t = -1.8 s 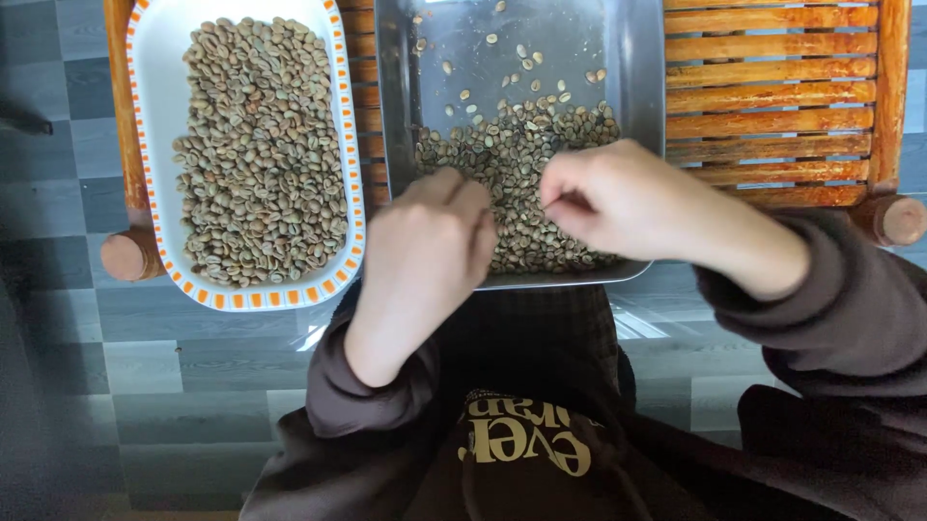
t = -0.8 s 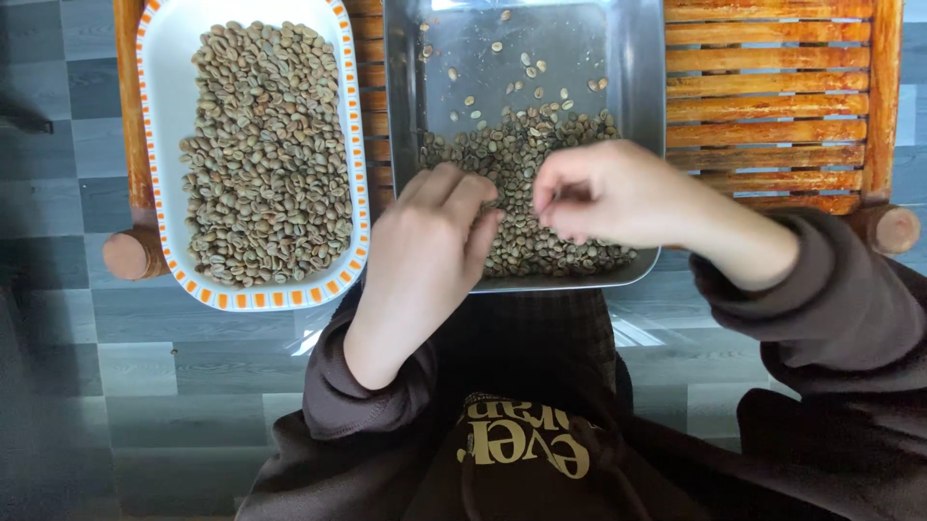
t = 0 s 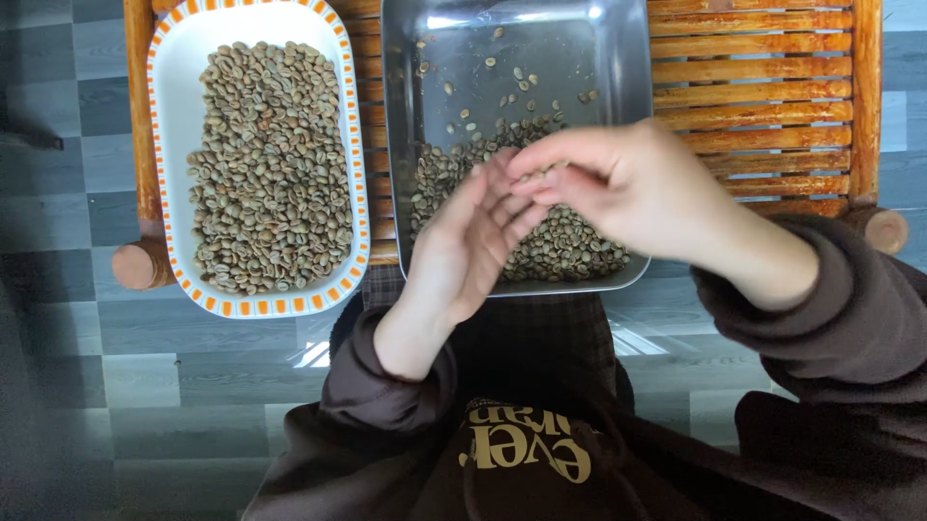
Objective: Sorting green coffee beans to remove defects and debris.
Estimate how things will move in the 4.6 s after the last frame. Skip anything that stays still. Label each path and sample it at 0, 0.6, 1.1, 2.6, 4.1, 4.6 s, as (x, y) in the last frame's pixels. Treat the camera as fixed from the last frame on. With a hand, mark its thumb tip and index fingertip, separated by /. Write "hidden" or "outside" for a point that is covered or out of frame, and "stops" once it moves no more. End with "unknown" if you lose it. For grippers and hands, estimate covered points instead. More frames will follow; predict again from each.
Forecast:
small handful of green coffee beans: (527, 178) (323, 181) hidden hidden hidden hidden
left hand: (477, 169)/(526, 153) (279, 174)/(319, 113) (287, 187)/(251, 128) (504, 209)/(507, 203) (459, 234)/(466, 222) (473, 228)/(468, 234)
right hand: (547, 180)/(511, 171) (609, 156)/(554, 128) (532, 227)/(515, 210) (538, 219)/(534, 199) (533, 199)/(526, 203) (506, 225)/(498, 216)

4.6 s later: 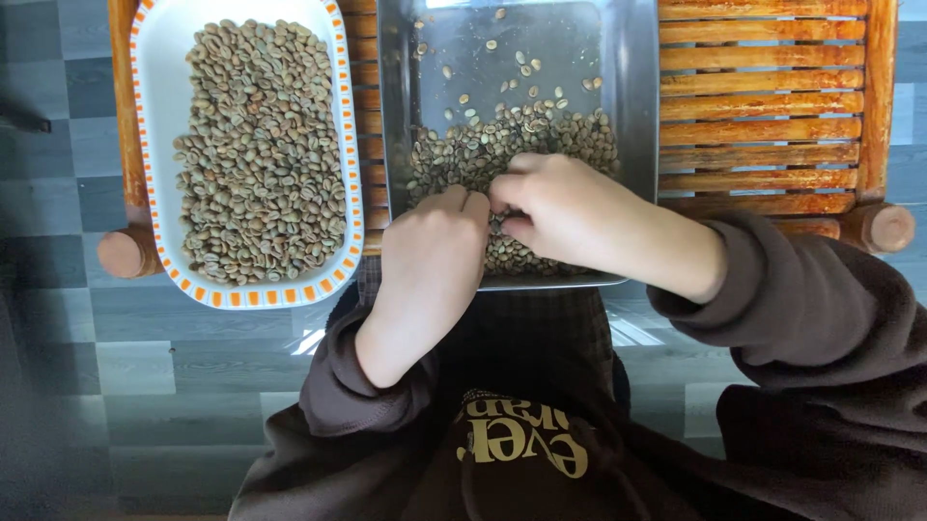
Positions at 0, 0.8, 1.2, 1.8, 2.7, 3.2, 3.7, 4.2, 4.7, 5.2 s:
left hand: (478, 224)/(473, 230) (467, 196)/(491, 194) (443, 187)/(475, 160) (360, 181)/(420, 145) unknown
right hand: (511, 221)/(504, 212) (549, 203)/(531, 197) (564, 185)/(556, 192) (589, 174)/(558, 162) (686, 244)/(672, 197) (649, 244)/(645, 202) (531, 254)/(512, 216) (505, 233)/(484, 216) (564, 210)/(551, 200) (570, 201)/(558, 184)

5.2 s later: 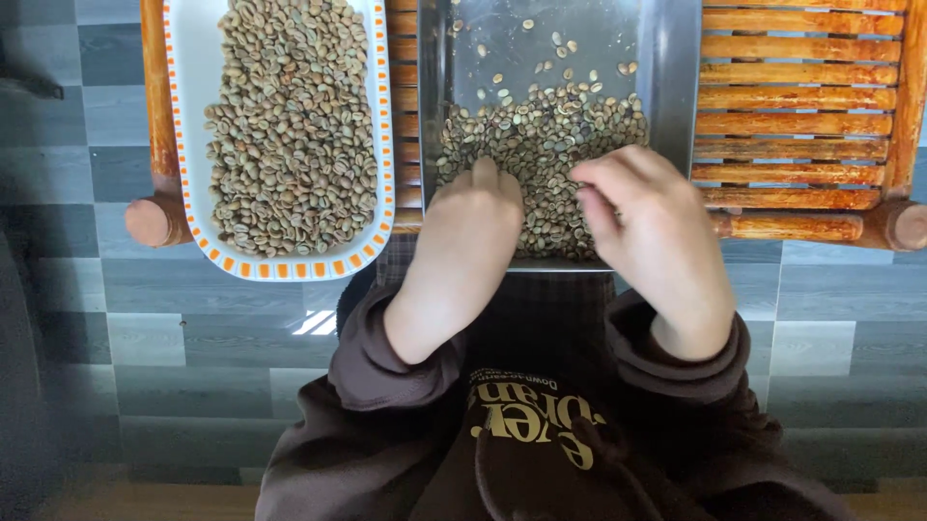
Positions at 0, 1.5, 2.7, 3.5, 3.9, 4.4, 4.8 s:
small handful of green coffee beans: hidden hidden hidden hidden (522, 194) (290, 186) hidden
left hand: (486, 201)/(488, 198) (491, 198)/(503, 186) (543, 211)/(549, 203) (451, 158)/(494, 144) (481, 156)/(545, 155) (237, 182)/(280, 123) (223, 187)/(234, 128)
right hand: (586, 195)/(574, 177) (564, 221)/(554, 206) (627, 182)/(618, 169) (590, 224)/(591, 222) (570, 199)/(531, 183) (625, 125)/(610, 97) (580, 151)/(538, 134)

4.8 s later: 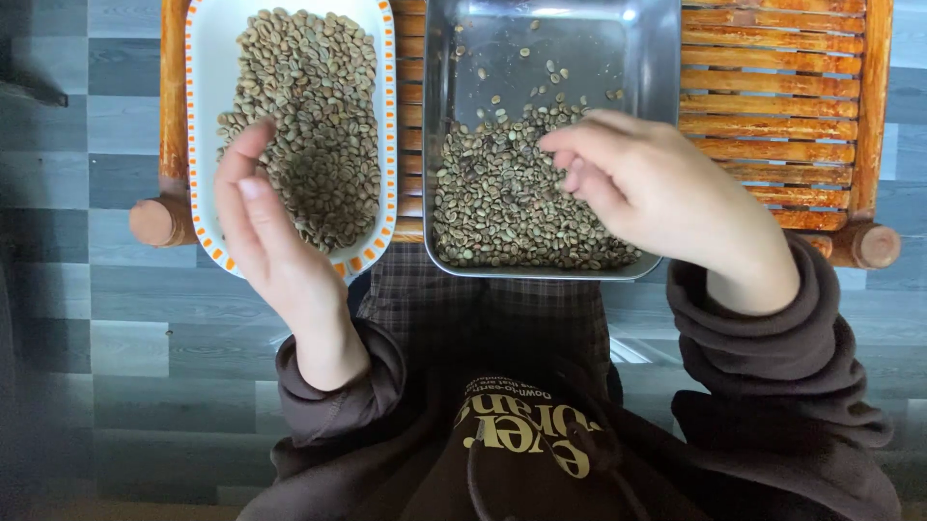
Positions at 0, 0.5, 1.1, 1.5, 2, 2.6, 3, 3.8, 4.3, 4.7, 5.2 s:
left hand: (255, 182)/(267, 130) (423, 190)/(442, 177) (516, 240)/(527, 235) (504, 205)/(526, 210) (473, 177)/(495, 156) (451, 182)/(488, 140) (444, 192)/(479, 138) (303, 155)/(281, 78) (420, 173)/(421, 149) (490, 217)/(497, 216) (505, 196)/(503, 203)
right hand: (582, 167)/(543, 151) (531, 233)/(519, 218) (576, 211)/(563, 206) (591, 206)/(573, 199) (526, 237)/(516, 228) (544, 202)/(529, 205) (479, 220)/(475, 215) (525, 225)/(511, 214) (519, 204)/(511, 205) (567, 188)/(556, 168) (544, 221)/(537, 216)

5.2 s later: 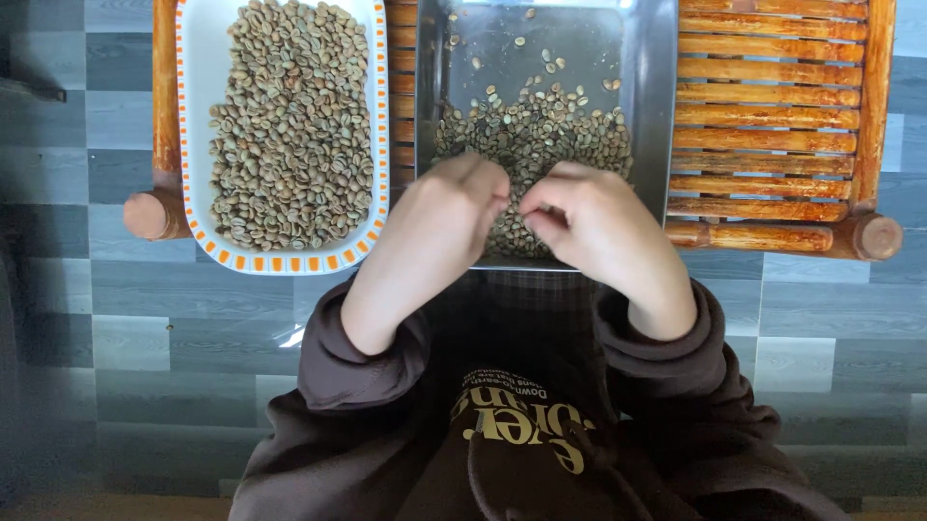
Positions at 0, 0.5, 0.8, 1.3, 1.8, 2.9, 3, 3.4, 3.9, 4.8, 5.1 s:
left hand: (497, 194)/(494, 202) (463, 177)/(494, 163) (444, 165)/(496, 145) (369, 157)/(424, 132) (250, 167)/(256, 98) (522, 206)/(535, 174) (516, 209)/(531, 176) (521, 204)/(545, 187) (500, 174)/(539, 172) (291, 179)/(310, 131) (402, 188)/(431, 165)
right hand: (537, 219)/(530, 214) (516, 218)/(514, 220) (560, 166)/(539, 160) (542, 190)/(518, 172) (517, 217)/(505, 205) (572, 210)/(529, 151) (568, 213)/(530, 153) (544, 204)/(536, 171) (588, 193)/(538, 163) (517, 231)/(504, 221) (533, 205)/(511, 194)

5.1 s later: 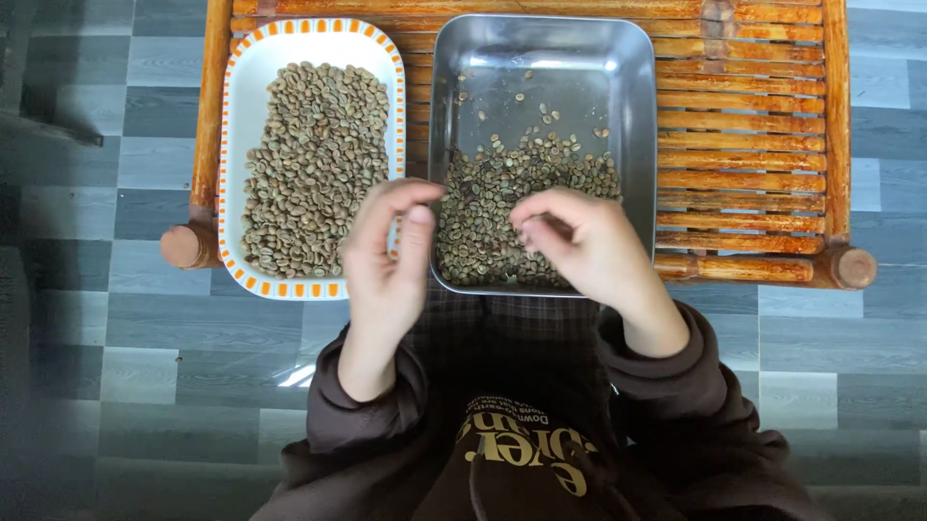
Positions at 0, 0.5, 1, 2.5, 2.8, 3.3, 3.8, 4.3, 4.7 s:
left hand: (415, 207)/(440, 188) (526, 226)/(533, 204) (526, 214)/(539, 199) (360, 188)/(351, 167) (374, 187)/(365, 166) (415, 183)/(419, 169) (422, 184)/(424, 173) (431, 187)/(433, 177) (431, 188)/(434, 178)
right hand: (530, 228)/(510, 218) (589, 179)/(524, 171) (553, 217)/(526, 162) (515, 247)/(507, 231) (513, 243)/(507, 242) (551, 218)/(535, 221) (519, 249)/(522, 243) (515, 245)/(511, 236) (513, 242)/(505, 229)

